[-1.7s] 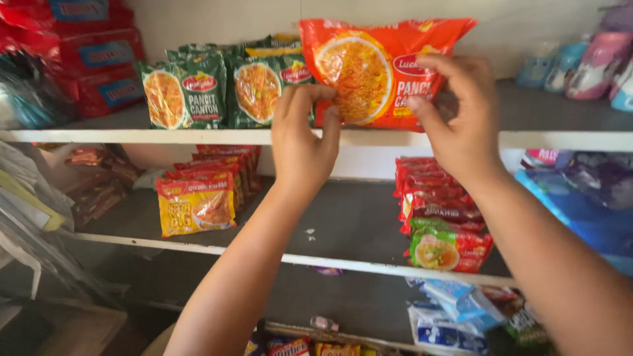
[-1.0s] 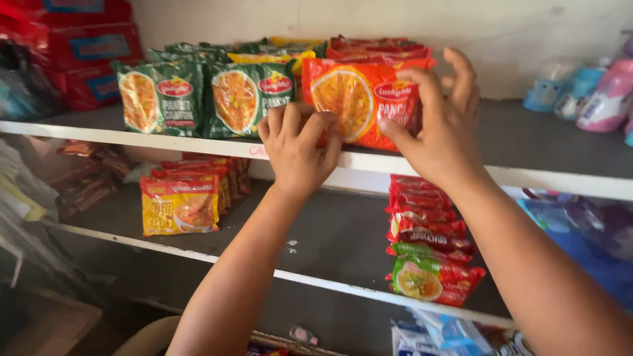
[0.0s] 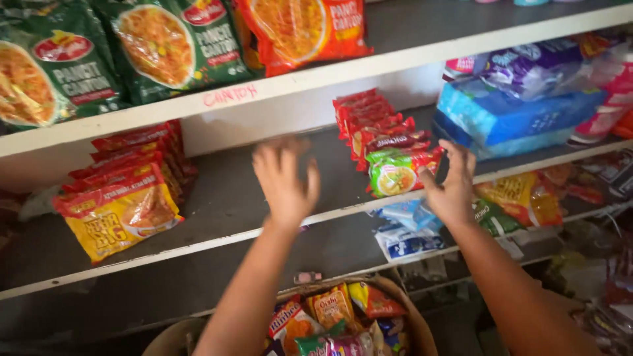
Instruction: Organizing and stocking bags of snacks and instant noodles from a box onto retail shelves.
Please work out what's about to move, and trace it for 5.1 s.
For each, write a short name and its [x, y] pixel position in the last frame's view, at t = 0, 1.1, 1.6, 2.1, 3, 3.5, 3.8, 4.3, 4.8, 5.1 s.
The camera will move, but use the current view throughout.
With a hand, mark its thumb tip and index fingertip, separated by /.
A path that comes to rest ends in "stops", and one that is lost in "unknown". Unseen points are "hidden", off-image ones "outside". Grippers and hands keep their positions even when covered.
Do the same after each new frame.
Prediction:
green and red noodle packs: [404, 172] [432, 176] [435, 186] outside [392, 5] outside outside outside stops
left hand: [311, 161]/[302, 143] [409, 198]/[399, 176] [421, 208]/[394, 187] outside [402, 8]/outside [396, 45]/[381, 45] [402, 43]/[389, 44] [414, 11]/[403, 16] [478, 103]/[495, 74] [393, 200]/[393, 160]
right hand: [421, 170]/[443, 142] [444, 188]/[450, 161] [454, 196]/[459, 169] outside outside outside outside outside [506, 37]/[501, 31] [449, 152]/[432, 144]

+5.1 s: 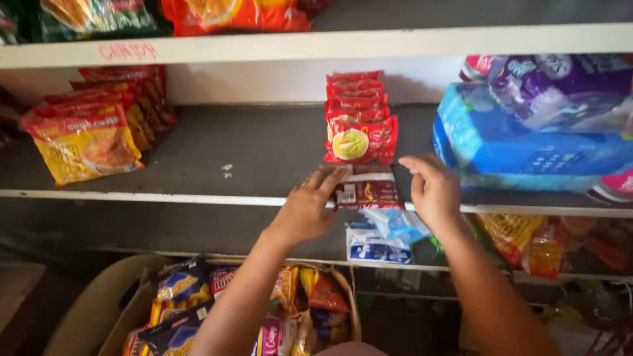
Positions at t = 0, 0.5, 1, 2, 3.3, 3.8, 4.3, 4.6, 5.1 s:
dark red spicy beef noodle pack: [366, 190] [361, 186] [369, 186] outside outside outside stops
red chicken noodle pack: [362, 141] [362, 141] [362, 141] [362, 141] [362, 141] [362, 141] [362, 141] [362, 141] [349, 148]
left hand: [333, 210]/[345, 168] [331, 186]/[323, 186] [324, 160]/[314, 166] outside outside outside [348, 137]/[357, 123] [348, 175]/[321, 139] [356, 171]/[330, 145]
right hand: [418, 177]/[400, 162] [401, 201]/[394, 182] [374, 211]/[400, 170] outside outside outside [441, 119]/[436, 110] [380, 166]/[409, 132] [366, 170]/[372, 143]

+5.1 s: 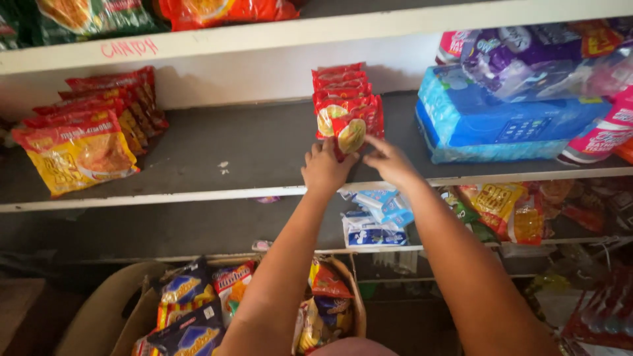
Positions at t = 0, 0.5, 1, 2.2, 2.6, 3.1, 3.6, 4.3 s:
red chicken noodle pack: [350, 135] [350, 130] outside outside outside outside stops
red chicken noodle pack: [348, 109] [348, 109] [348, 109] [348, 109] [348, 109] [348, 109] [337, 128] [333, 124]
left hand: [357, 157]/[331, 138] [338, 157]/[322, 146] [363, 64]/[317, 15] outside outside [335, 123]/[336, 100] [302, 127]/[285, 119] [309, 84]/[306, 82]
right hand: [365, 157]/[366, 134] [359, 156]/[366, 140] [453, 54]/[481, 25] [384, 11]/outside outside [418, 6]/outside [343, 140]/[373, 94] [341, 131]/[369, 91]

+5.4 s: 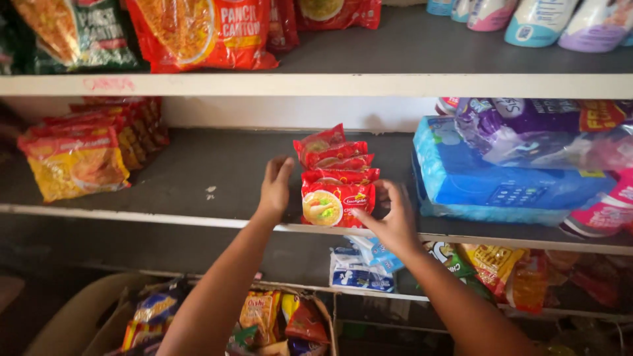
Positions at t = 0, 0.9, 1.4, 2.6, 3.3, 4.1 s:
red chicken noodle pack: [337, 205] [354, 49] [339, 3] hidden outside hidden
red chicken noodle pack: [340, 177] [340, 177] [340, 177] [330, 177] [328, 149] [333, 1]
left hand: [288, 163]/[288, 159] [283, 76]/[260, 53] [306, 15]/outside [307, 192]/[293, 169] [283, 173]/[280, 168] [321, 47]/[308, 21]
right hand: [355, 212]/[376, 181] [404, 72]/[446, 36] [379, 24]/[374, 3] [351, 180]/[366, 153] [349, 170]/[358, 155] [370, 14]/outside

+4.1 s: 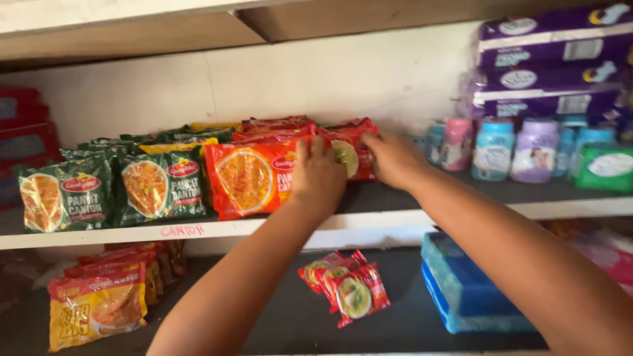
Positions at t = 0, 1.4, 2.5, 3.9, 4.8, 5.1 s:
red chicken noodle pack: [357, 294] [357, 284] [350, 154] [334, 173] stops
red chicken noodle pack: [341, 273] [341, 273] [341, 273] [341, 273] [336, 297] [350, 289]
left hand: [345, 182]/[332, 165] [347, 304]/[329, 284] [329, 163]/[327, 148] [344, 309]/[320, 278] [325, 298]/[309, 285] [326, 297]/[329, 289]
right hand: [377, 158]/[364, 141] [373, 298]/[387, 272] [363, 168]/[365, 130] [361, 300]/[372, 256] [356, 291]/[361, 268] [372, 299]/[380, 276]

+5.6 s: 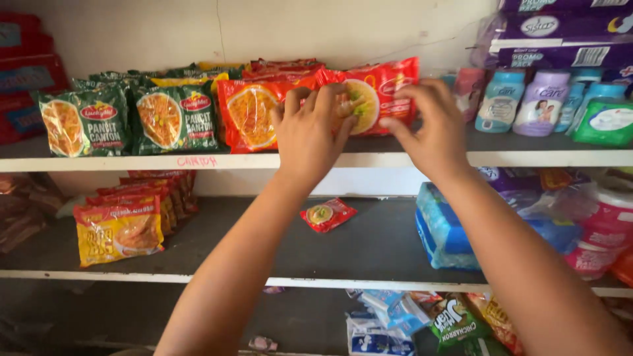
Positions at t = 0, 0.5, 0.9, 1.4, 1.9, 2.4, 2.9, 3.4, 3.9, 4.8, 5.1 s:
red chicken noodle pack: [371, 99] [373, 113] [376, 110] [373, 95] [373, 95] [373, 95] [373, 95] hidden hidden hidden hidden
red chicken noodle pack: [327, 215] [327, 215] [327, 215] [327, 215] [332, 195] [338, 215] [362, 246] [407, 91] [383, 106] [407, 93] [407, 93]
left hand: [350, 118]/[341, 86] [353, 131]/[354, 105] [360, 126]/[362, 122] [340, 219]/[339, 209] [344, 226]/[338, 201] [330, 229]/[326, 231] [344, 258]/[347, 234] [393, 118]/[399, 79] [385, 116]/[384, 95] [287, 268]/[280, 252] [250, 344]/[243, 322]
right hand: [388, 114]/[405, 91] [396, 135]/[405, 111] [405, 127]/[423, 102] [363, 209]/[366, 205] [352, 236]/[358, 220] [360, 231]/[369, 216] [379, 248]/[379, 228] [444, 104]/[457, 94] [414, 118]/[438, 95] [341, 250]/[342, 241] [259, 326]/[259, 315]

